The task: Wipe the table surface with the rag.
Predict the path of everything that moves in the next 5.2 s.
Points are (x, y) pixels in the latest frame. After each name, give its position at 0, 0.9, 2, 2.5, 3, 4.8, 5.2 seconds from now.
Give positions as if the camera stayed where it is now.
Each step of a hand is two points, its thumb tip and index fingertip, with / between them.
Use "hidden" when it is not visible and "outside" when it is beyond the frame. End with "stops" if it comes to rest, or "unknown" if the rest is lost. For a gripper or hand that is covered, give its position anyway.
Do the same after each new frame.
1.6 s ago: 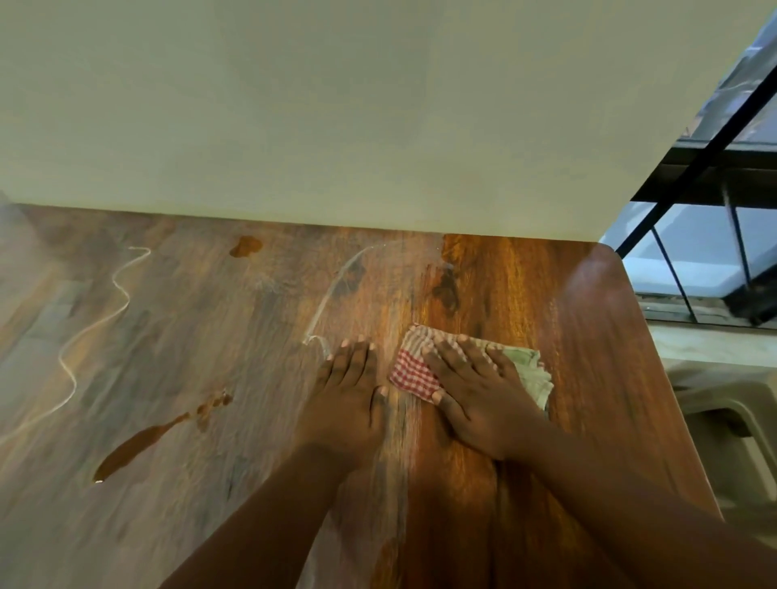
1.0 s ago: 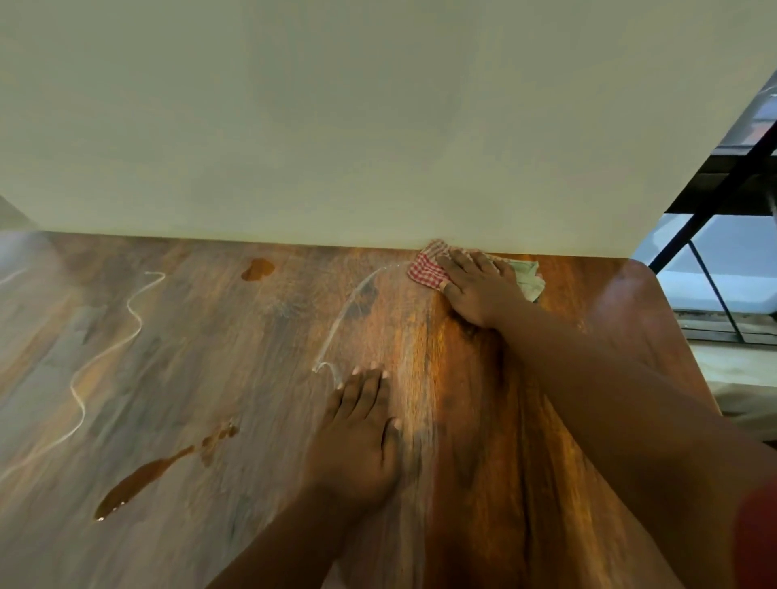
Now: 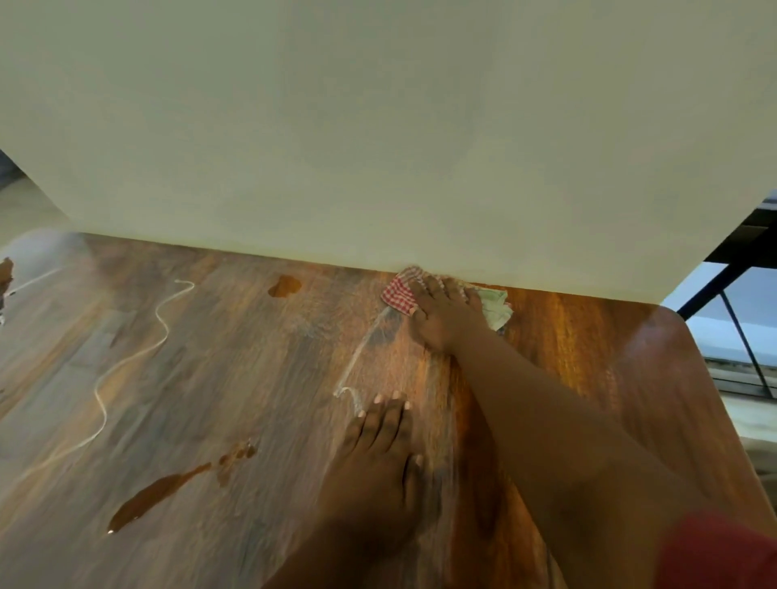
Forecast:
red checkered and green rag: (444, 298) (426, 304) (427, 333) (429, 423) (427, 420) hidden hidden
left hand: (421, 452)/(410, 395) (420, 448)/(410, 395) (374, 454)/(354, 395) (325, 457)/(307, 407) (323, 458)/(307, 407) unknown
right hand: (416, 307)/(415, 278) (398, 316)/(395, 288) (402, 349)/(397, 316) (399, 448)/(390, 398) (395, 440)/(392, 390) unknown

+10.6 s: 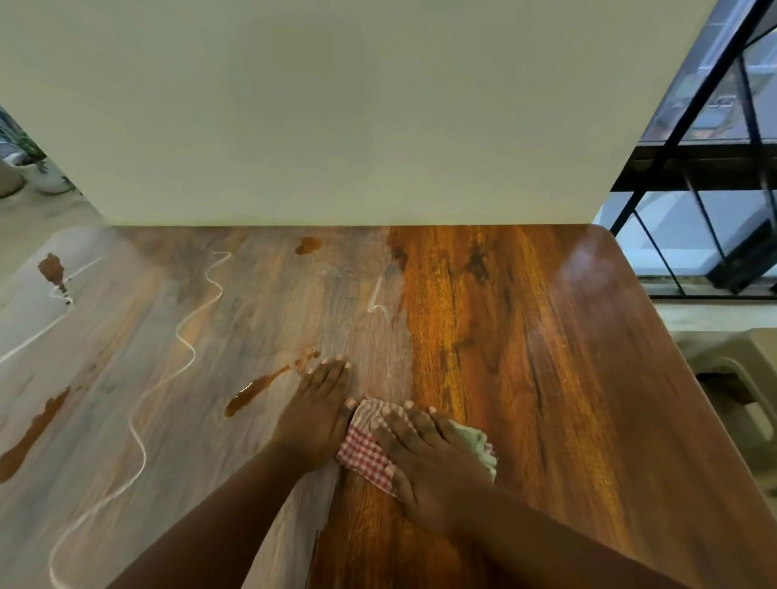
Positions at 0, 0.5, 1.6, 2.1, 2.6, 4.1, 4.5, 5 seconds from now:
red checkered and green rag: (413, 447) (418, 385) (404, 337) (400, 348) (394, 300) (381, 241) (377, 249) (360, 242)
left hand: (353, 396)/(347, 356) (346, 388)/(339, 349) stops
right hand: (391, 463)/(379, 414) (399, 396)/(389, 357) (384, 346)/(373, 315) (383, 362)/(369, 331) (379, 314)/(367, 288) (369, 251)/(359, 232) (363, 261)/(354, 242) (347, 254)/(335, 237)

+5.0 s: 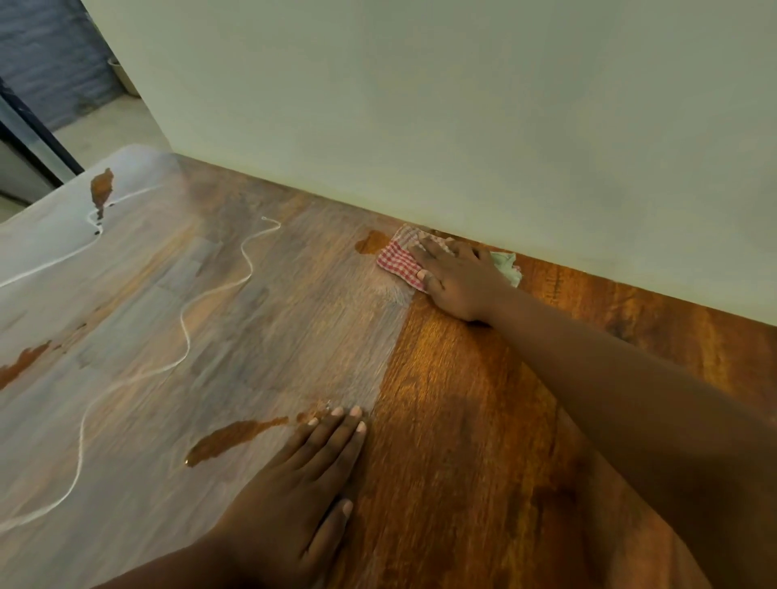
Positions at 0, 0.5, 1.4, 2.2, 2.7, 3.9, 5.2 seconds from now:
red checkered and green rag: (444, 260) (425, 244) (393, 294) (393, 331) (349, 445) outside outside
left hand: (353, 494)/(362, 420) (355, 495)/(366, 421) (349, 488)/(351, 434) (347, 502)/(346, 464) (222, 531)/(219, 435) (171, 530)/(181, 446) (168, 506)/(153, 430)
right hand: (420, 272)/(413, 242) (402, 254)/(397, 226) (364, 313)/(359, 275) (361, 346)/(359, 303) (313, 460)/(316, 400) outside outside

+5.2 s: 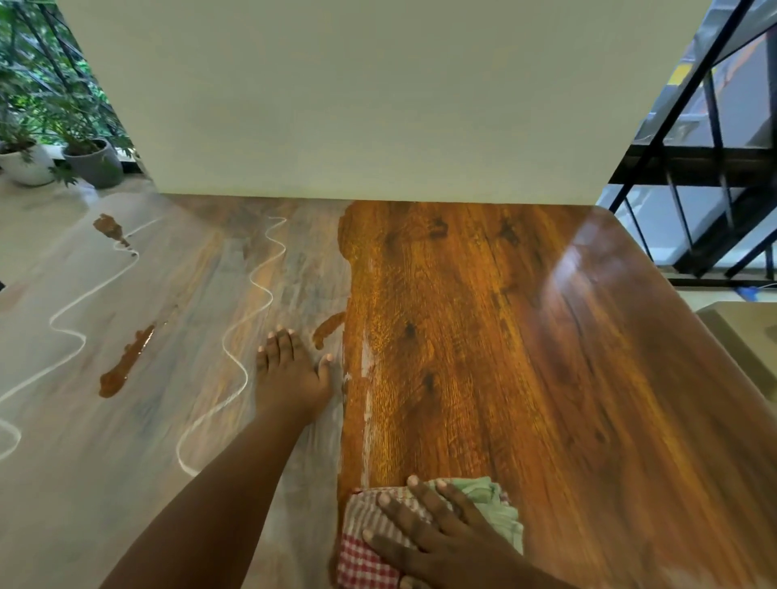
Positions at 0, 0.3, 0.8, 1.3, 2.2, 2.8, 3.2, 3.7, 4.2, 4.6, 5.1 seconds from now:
red checkered and green rag: (425, 537) (377, 530) (328, 537) (375, 554) (357, 326) (341, 436) (338, 408) (321, 521) (296, 545) (236, 527) (289, 506)
left hand: (323, 354)/(287, 328) (325, 353)/(287, 328) (324, 355)/(286, 330) (324, 355)/(286, 330) (296, 359)/(292, 325) (277, 358)/(276, 320) (279, 357)/(277, 326) (233, 366)/(223, 333) (229, 364)/(212, 334) stops
right hand: outside/(377, 528) (359, 573)/(341, 518) (308, 582)/(285, 528) outside/(333, 538) (333, 336)/(322, 312) (310, 476)/(297, 429) (312, 428)/(299, 389) (295, 559)/(282, 520) outside/(257, 554) (204, 568)/(178, 519) (260, 540)/(236, 499)

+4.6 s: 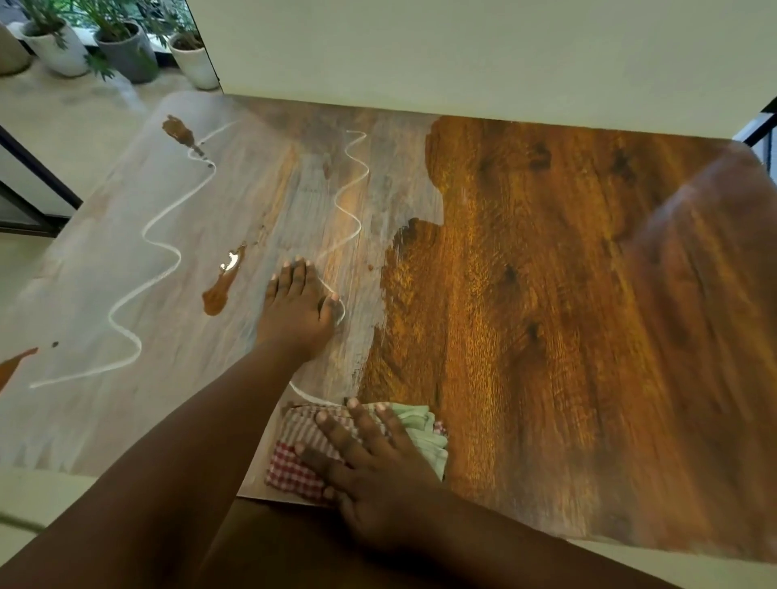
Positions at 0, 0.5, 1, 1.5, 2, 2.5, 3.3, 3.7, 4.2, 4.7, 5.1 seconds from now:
red checkered and green rag: (354, 451) (402, 438) (414, 356) (418, 341) (455, 284) (452, 236) (445, 223) (439, 154) (435, 124) (444, 123) (422, 121)
left hand: (327, 294)/(305, 262) (326, 295)/(305, 264) (331, 296)/(307, 261) (329, 293)/(309, 260) (396, 272)/(364, 236) (390, 273)/(367, 236) (404, 219)/(380, 187) (402, 204)/(380, 170) stops
right hand: (331, 482)/(301, 438) (379, 465)/(350, 425) (384, 377)/(368, 336) (391, 369)/(383, 336) (429, 297)/(417, 261) (430, 245)/(420, 214) (425, 241)/(405, 214) (421, 162)/(409, 142) (419, 135)/(409, 115) (427, 132)/(417, 114) (406, 130)/(396, 112)

